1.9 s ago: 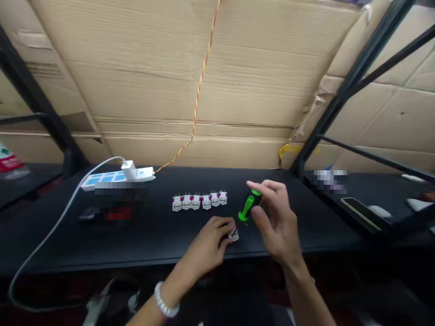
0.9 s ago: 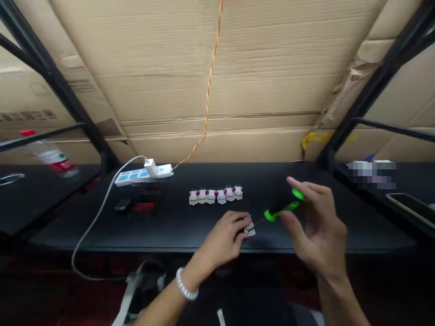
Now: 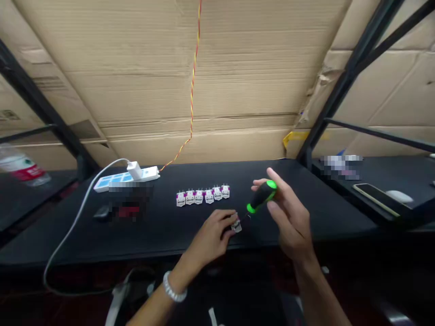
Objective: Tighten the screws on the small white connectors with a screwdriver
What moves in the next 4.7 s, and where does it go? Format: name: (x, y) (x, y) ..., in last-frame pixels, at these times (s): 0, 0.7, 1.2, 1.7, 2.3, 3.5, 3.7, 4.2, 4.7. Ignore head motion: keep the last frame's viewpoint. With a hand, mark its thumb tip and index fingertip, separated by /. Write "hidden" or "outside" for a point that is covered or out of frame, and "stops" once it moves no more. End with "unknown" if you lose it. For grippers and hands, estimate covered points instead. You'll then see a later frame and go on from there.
green and black screwdriver: (257, 202) (266, 198) (278, 193) (290, 191) (312, 190) (319, 189) (319, 190) (320, 190) (269, 197)
small white and purple connector: (236, 225) (236, 223) (243, 216) (245, 211) hidden (260, 209) (260, 208) stops
small white and purple connector: (226, 191) (226, 191) (226, 191) (226, 191) (226, 191) (226, 191) (226, 191) (226, 191) (232, 223)
left hand: (233, 230)/(243, 219) (233, 229)/(241, 219) (228, 228)/(253, 222) (235, 221)/(256, 219) (248, 215)/(257, 217) (253, 210)/(268, 202) (256, 210)/(268, 200) (221, 199)/(229, 191) (232, 229)/(235, 220)
right hand: (266, 200)/(266, 173) (272, 194)/(278, 172) (279, 183)/(290, 174) (292, 180)/(304, 171) (319, 177)/(334, 169) (329, 176)/(343, 169) (328, 177)/(341, 168) (329, 177)/(344, 168) (272, 189)/(277, 172)

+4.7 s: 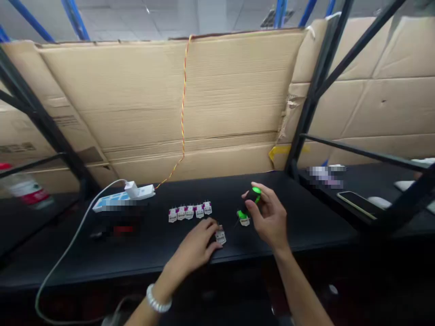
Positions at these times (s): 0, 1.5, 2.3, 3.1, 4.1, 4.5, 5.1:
green and black screwdriver: (245, 208) (229, 215) (232, 218) (231, 215) (231, 214) (232, 213) (236, 219)
right hand: (247, 201)/(251, 185) (234, 213)/(232, 195) (234, 213)/(234, 198) (239, 210)/(234, 193) (239, 210)/(237, 187) (239, 212)/(238, 185) (232, 214)/(237, 189)

